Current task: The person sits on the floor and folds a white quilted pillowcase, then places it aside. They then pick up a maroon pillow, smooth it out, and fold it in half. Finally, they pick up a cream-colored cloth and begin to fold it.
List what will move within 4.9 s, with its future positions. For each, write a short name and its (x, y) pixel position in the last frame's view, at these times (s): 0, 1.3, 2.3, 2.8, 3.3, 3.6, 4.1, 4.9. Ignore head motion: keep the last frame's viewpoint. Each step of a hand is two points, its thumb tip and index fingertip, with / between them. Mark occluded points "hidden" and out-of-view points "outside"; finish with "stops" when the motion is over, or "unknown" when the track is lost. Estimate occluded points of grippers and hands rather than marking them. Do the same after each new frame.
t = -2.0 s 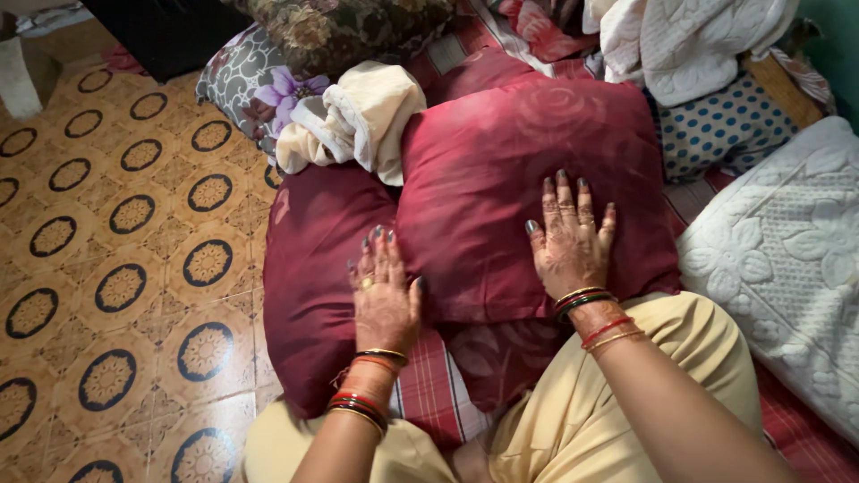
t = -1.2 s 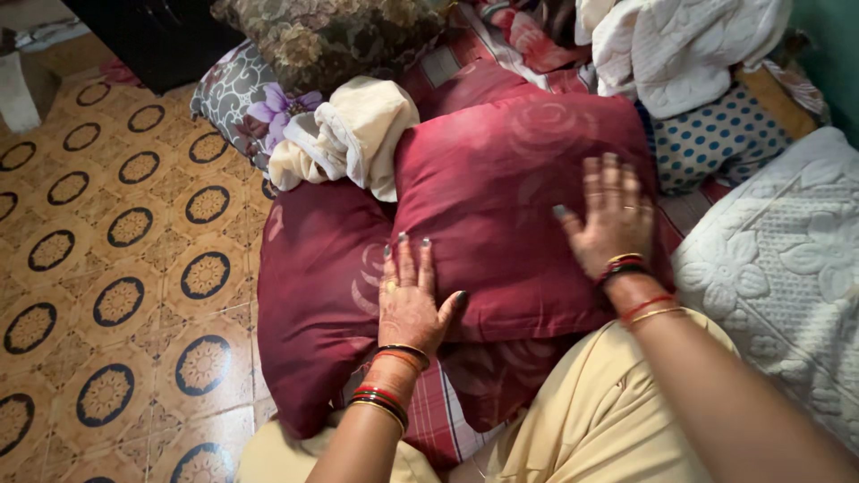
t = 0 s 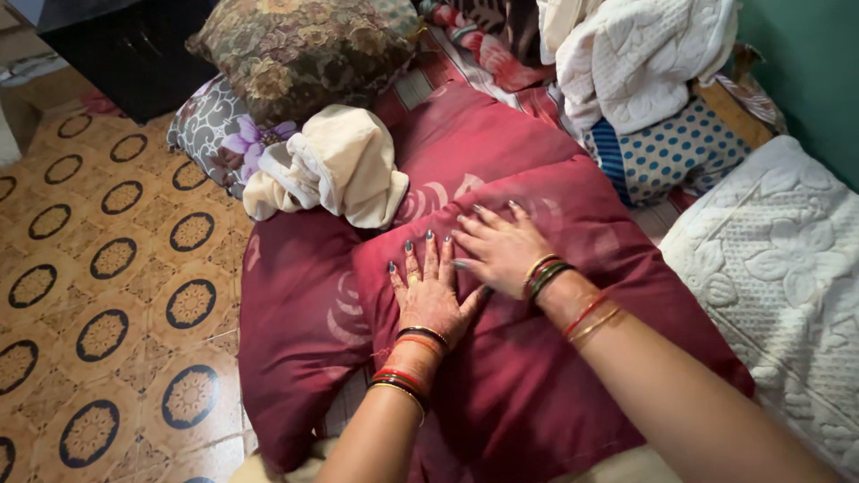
maroon pillow with rose print: (537, 322) (517, 320) (508, 324) (506, 317) (506, 315) (506, 316) (517, 313) (515, 318)
left hand: (486, 289)/(444, 236) (486, 292)/(445, 242) (583, 285)/(580, 216) (405, 243)/(376, 216) (517, 251)/(502, 204) (410, 245)/(386, 219) (413, 271)/(403, 229) (416, 270)/(406, 231)
right hand: (454, 261)/(450, 219) (580, 193)/(603, 174) (543, 215)/(559, 176) (543, 210)/(556, 177) (544, 211)/(555, 176) (542, 207)/(553, 175) (468, 287)/(447, 244) (530, 213)/(542, 169)

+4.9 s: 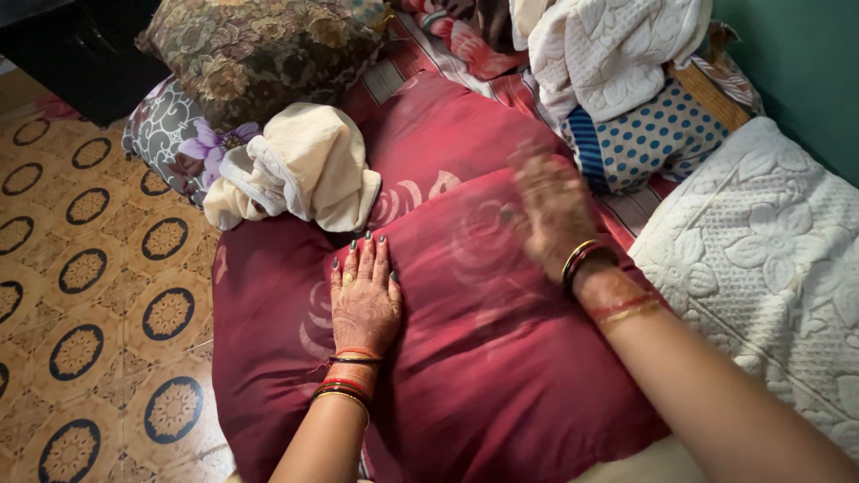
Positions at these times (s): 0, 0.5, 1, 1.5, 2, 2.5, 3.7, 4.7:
maroon pillow with rose print: (497, 322) (498, 323) (498, 332) (500, 339) (499, 337) (502, 341) stops
left hand: (392, 277)/(380, 237) (391, 277)/(373, 239) (497, 320)/(463, 256) (489, 323)/(451, 262) (488, 324)/(447, 265) stops
right hand: (508, 211)/(518, 165) (533, 206)/(536, 172) (485, 258)/(521, 186) (514, 234)/(518, 187) (531, 215)/(556, 172) (494, 234)/(505, 190) (496, 243)/(503, 192) (499, 237)/(510, 194)

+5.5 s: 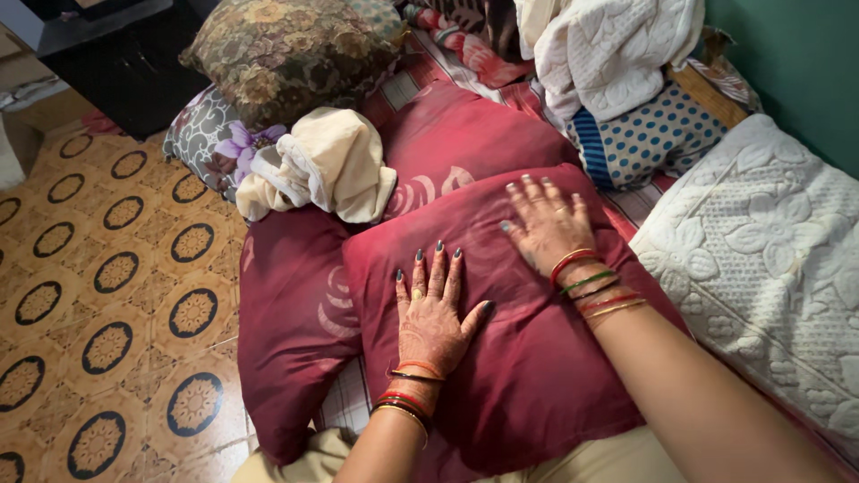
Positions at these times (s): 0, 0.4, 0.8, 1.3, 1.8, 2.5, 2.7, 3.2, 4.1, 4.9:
maroon pillow with rose print: (507, 317) (505, 316) (500, 313) (500, 315) (495, 318) (469, 25) (466, 175) (459, 229) (459, 234) (465, 234)
left hand: (489, 304)/(453, 252) (511, 282)/(490, 222) (496, 250)/(478, 206) (396, 268)/(364, 241) (370, 276)/(338, 274) (256, 115)/(243, 91) (290, 197)/(300, 191) (377, 277)/(365, 248) (443, 289)/(411, 245) (447, 291)/(411, 246)
right hand: (505, 228)/(515, 185) (526, 214)/(544, 177) (529, 219)/(545, 179) (525, 213)/(561, 176) (555, 216)/(592, 202) (664, 14)/outside (641, 126)/(628, 124) (513, 215)/(515, 200) (562, 216)/(592, 188) (497, 227)/(516, 177)

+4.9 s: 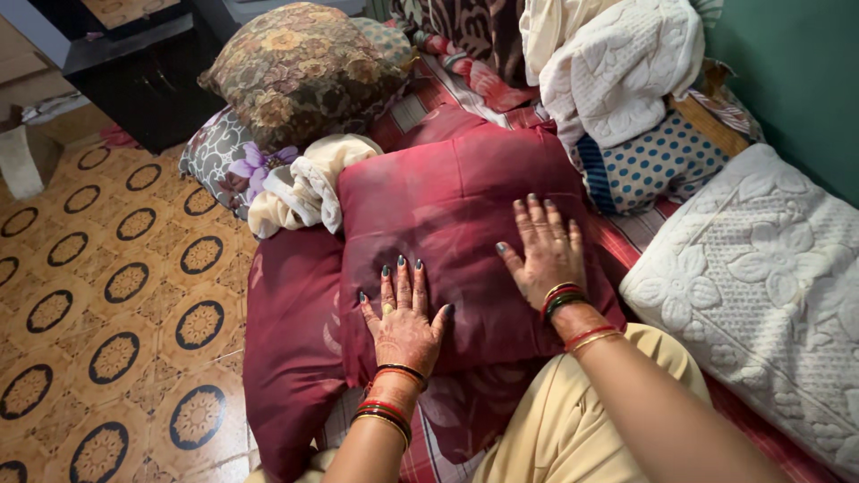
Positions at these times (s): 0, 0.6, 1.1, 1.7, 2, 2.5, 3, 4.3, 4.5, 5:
maroon pillow with rose print: (467, 252) (466, 249) (472, 249) (466, 254) (473, 266) (497, 306) (497, 304) (489, 300) (497, 301) (496, 307)
left hand: (448, 307)/(415, 262) (505, 260)/(511, 212) (442, 251)/(414, 212) (387, 276)/(340, 247) (376, 260)/(335, 233) (444, 265)/(415, 223) (458, 272)/(419, 229) stops
right hand: (498, 246)/(518, 199) (517, 249)/(537, 207) (516, 252)/(534, 210) (524, 247)/(581, 204) (544, 225)/(589, 181) (481, 232)/(490, 193) (495, 223)/(514, 181) (529, 203)/(550, 172) (440, 234)/(443, 193) (513, 183)/(529, 174)

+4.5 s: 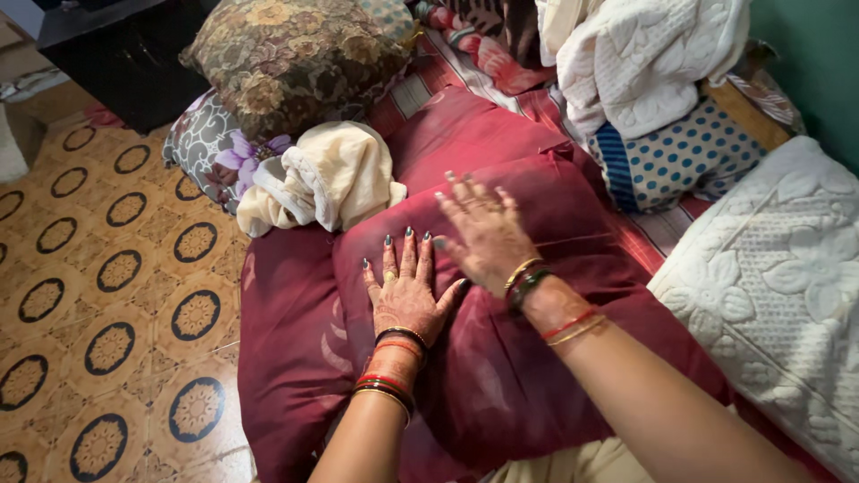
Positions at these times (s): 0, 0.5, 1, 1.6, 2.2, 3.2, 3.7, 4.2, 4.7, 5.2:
maroon pillow with rose print: (507, 311) (506, 314) (495, 323) (488, 364) (498, 367) (506, 364) stops
left hand: (462, 282)/(424, 236) (465, 280)/(425, 233) (458, 294)/(420, 247) (533, 268)/(523, 282) (522, 277)/(516, 281) (519, 263)/(524, 272) (534, 280)/(535, 279) (524, 261)/(528, 258) (563, 259)/(551, 249) (531, 228)/(538, 232)
right hand: (444, 237)/(447, 191) (524, 176)/(542, 165) (570, 190)/(570, 174) (559, 299)/(566, 267) (528, 278)/(518, 247) (567, 274)/(547, 247) (567, 267)/(550, 241) (570, 258)/(564, 247) (574, 252)/(564, 244) (567, 251)/(563, 246)

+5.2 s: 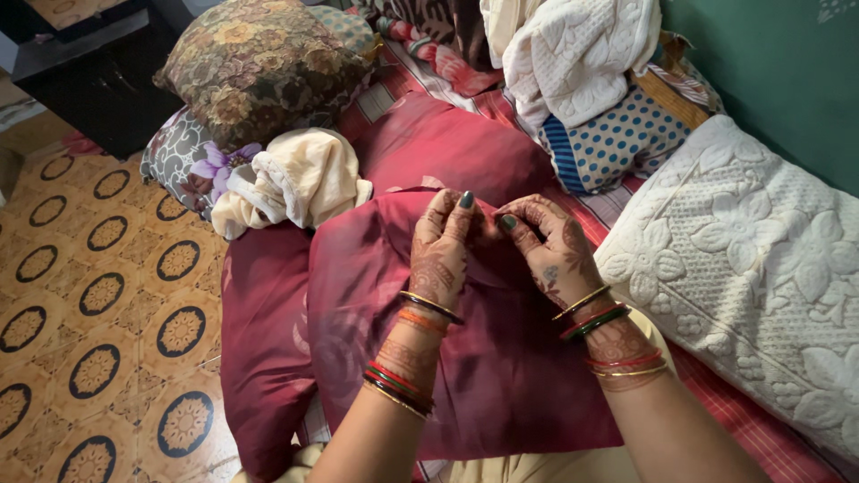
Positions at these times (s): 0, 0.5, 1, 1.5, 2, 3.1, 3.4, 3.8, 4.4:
maroon pillow with rose print: (459, 327) (458, 313) (462, 313) (457, 310) (452, 314) (462, 312) (442, 310) (456, 308) (443, 308)
left hand: (471, 200)/(478, 204) (447, 277)/(408, 236) (378, 268)/(340, 238) (379, 271)/(341, 242) (380, 273)/(344, 242) (366, 276)/(323, 253) (367, 253)/(313, 217) (372, 268)/(337, 239) (400, 245)/(360, 198)
right hand: (505, 218)/(502, 215) (497, 232)/(523, 173) (474, 224)/(506, 184) (388, 264)/(369, 223) (448, 214)/(452, 181) (510, 197)/(541, 174) (417, 198)/(428, 141) (391, 252)/(389, 209) (391, 208)/(395, 154)

